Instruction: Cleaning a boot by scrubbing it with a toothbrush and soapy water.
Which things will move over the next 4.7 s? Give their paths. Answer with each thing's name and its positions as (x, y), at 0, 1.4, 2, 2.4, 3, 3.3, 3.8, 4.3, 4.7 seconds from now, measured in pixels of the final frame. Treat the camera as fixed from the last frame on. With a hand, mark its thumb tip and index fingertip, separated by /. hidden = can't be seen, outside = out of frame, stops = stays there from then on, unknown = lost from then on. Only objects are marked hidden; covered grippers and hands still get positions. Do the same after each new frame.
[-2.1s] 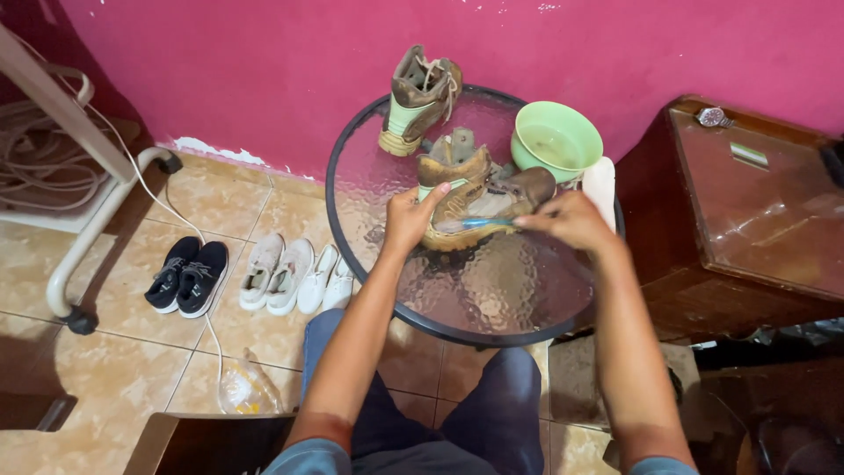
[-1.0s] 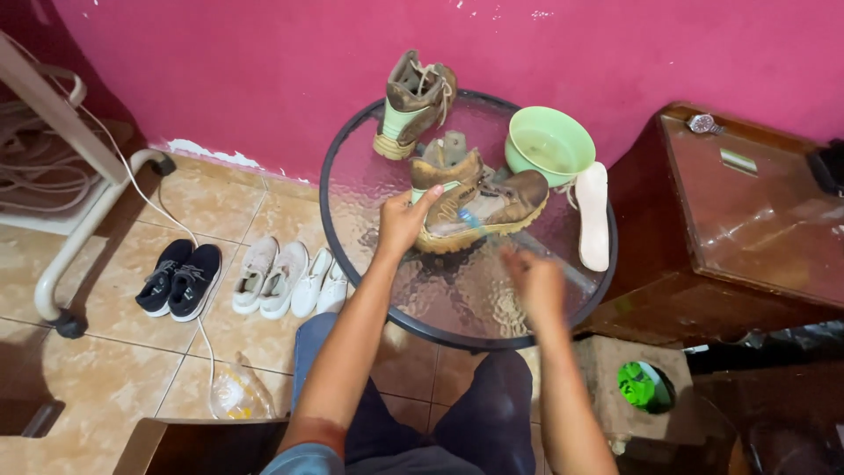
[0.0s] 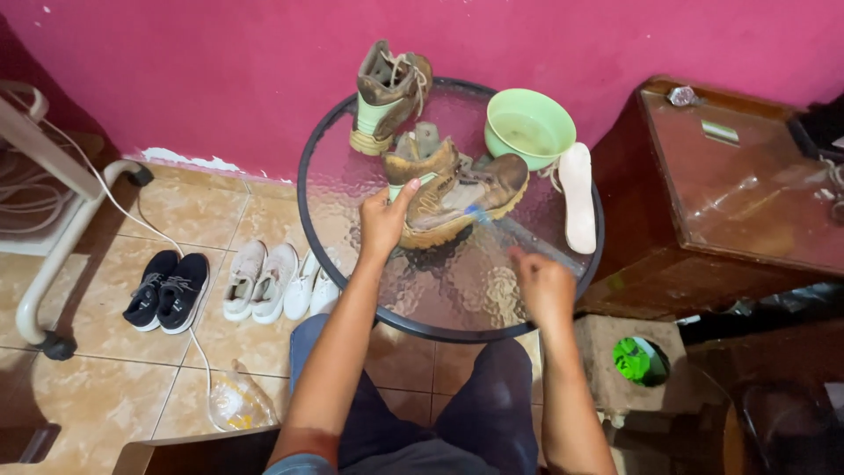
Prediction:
blue toothbrush: (496, 232) (464, 245) (476, 238) (508, 220) (514, 215) (493, 232) (519, 223) (518, 215) (508, 218)
left hand: (418, 188)/(414, 203) (418, 186)/(413, 205) (419, 186)/(413, 207) (418, 185)/(412, 206) (412, 182)/(409, 205) (406, 180)/(404, 203) (396, 187)/(393, 211) stops
right hand: (511, 254)/(519, 275) (490, 255)/(497, 269) (504, 251)/(515, 272) (511, 245)/(520, 265) (519, 244)/(523, 265) (507, 247)/(514, 266) (521, 253)/(523, 270) (522, 243)/(524, 261) (518, 235)/(524, 256)

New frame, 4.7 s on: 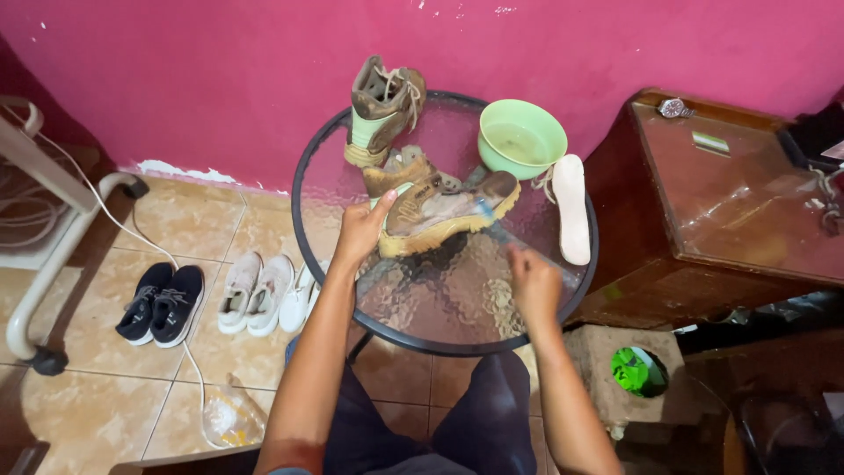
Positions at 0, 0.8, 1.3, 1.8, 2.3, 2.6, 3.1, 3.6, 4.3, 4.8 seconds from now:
blue toothbrush: (500, 230) (509, 225) (507, 225) (498, 236) (475, 243) (440, 252) (473, 249) (469, 248) (470, 234) (468, 236)
right hand: (510, 247)/(516, 268) (521, 248)/(528, 269) (521, 249)/(521, 268) (515, 253)/(519, 272) (483, 263)/(487, 279) (467, 270)/(474, 285) (477, 270)/(487, 288) (473, 277)/(476, 289) (481, 268)/(491, 284) (478, 265)/(490, 284)

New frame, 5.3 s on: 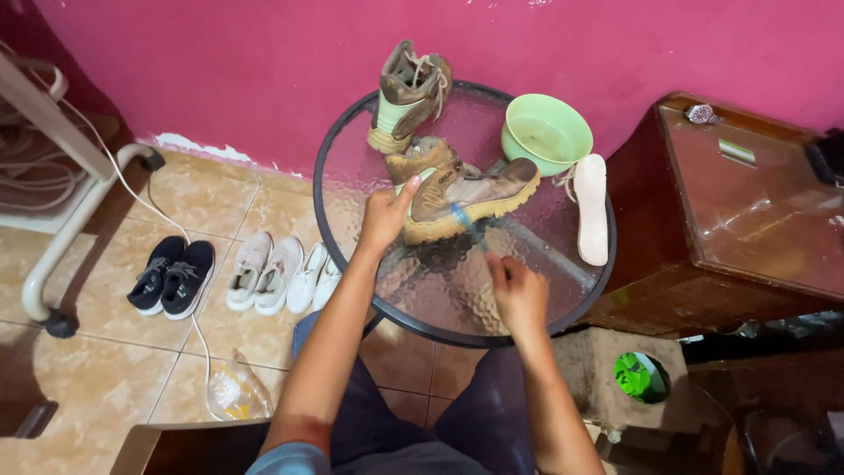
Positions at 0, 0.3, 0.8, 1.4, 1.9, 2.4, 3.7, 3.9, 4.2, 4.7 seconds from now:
blue toothbrush: (473, 232) (462, 237) (448, 241) (470, 238) (486, 240) (460, 235) (464, 257) (441, 238) (454, 257) (442, 265)
right hand: (481, 262)/(491, 283) (472, 269)/(483, 286) (469, 267)/(484, 284) (484, 262)/(495, 280) (491, 267)/(497, 284) (476, 256)/(484, 278) (479, 276)/(492, 298) (459, 259)/(474, 282) (468, 281)/(482, 306) (461, 284)/(473, 303)

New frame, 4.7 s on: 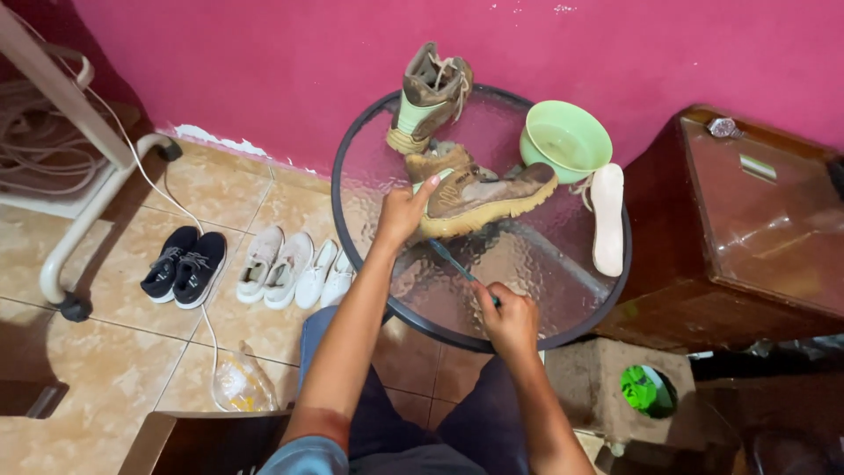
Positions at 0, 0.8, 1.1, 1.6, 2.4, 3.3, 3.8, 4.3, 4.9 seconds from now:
brown unlaced hiking boot: (475, 191) (476, 194) (471, 192) (472, 192) (464, 189) (456, 182) (458, 185) (465, 191) (471, 200)
blue toothbrush: (456, 265) (535, 223) (532, 217) (548, 218) (521, 225) (552, 216) (537, 222) (521, 228) (536, 230)
left hand: (436, 182)/(427, 212) (438, 182)/(425, 215) (437, 182)/(421, 218) (437, 181)/(423, 218) (441, 178)/(409, 157) (418, 168)/(415, 162) (418, 170)/(415, 164) (429, 179)/(422, 171) (452, 202)/(439, 181)
right hand: (474, 285)/(485, 305) (531, 256)/(530, 273) (529, 251)/(534, 273) (546, 248)/(547, 264) (533, 249)/(537, 269) (556, 241)/(555, 263) (548, 243)/(547, 262) (542, 250)/(547, 267) (548, 250)/(550, 266)

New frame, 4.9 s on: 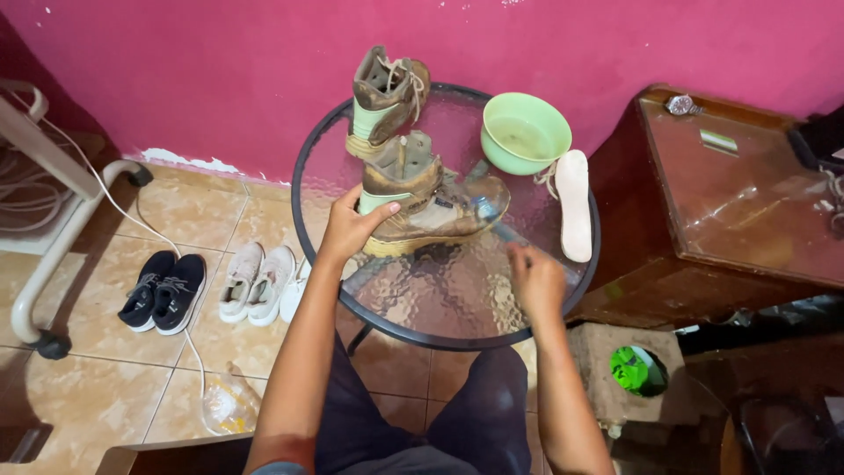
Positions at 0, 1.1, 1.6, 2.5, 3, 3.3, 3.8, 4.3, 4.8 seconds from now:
brown unlaced hiking boot: (426, 205) (434, 206) (434, 206) (439, 205) stops
blue toothbrush: (498, 227) (471, 233) (471, 232) (483, 229) (479, 235) (480, 230) (492, 228) (518, 220) (498, 232)
left hand: (406, 209)/(392, 189) (412, 219)/(400, 202) (415, 220)/(402, 202) (419, 217)/(406, 201) (428, 220)/(409, 198) (429, 218)/(410, 203) (404, 192)/(397, 198) (405, 197)/(397, 208) (412, 205)/(400, 210)
right hand: (512, 247)/(517, 262) (494, 257)/(501, 271) (480, 259)/(490, 276) (499, 253)/(507, 265) (502, 255)/(509, 263) (493, 248)/(500, 261) (496, 263)/(499, 259) (521, 257)/(522, 254) (515, 257)/(520, 263)

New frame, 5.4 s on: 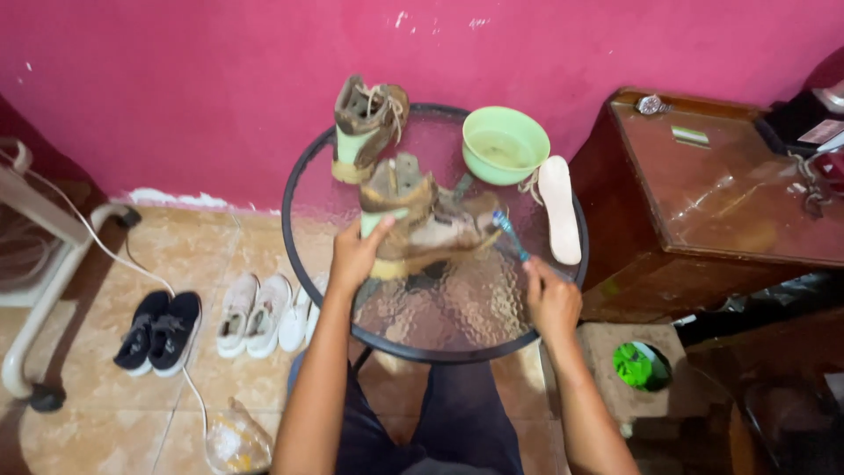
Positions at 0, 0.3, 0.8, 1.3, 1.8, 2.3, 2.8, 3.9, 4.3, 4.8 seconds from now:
blue toothbrush: (513, 240) (516, 232) (496, 245) (465, 259) (481, 255) (483, 241) (479, 244) (506, 226) (513, 212) (512, 208)
right hand: (523, 270)/(525, 263) (520, 267)/(521, 265) (506, 272)/(510, 265) (502, 282)/(498, 274) (503, 281)/(505, 275) (499, 268)/(500, 260) (499, 270)/(499, 261) (517, 251)/(517, 243) (519, 245)/(521, 239) (520, 242)/(521, 235)

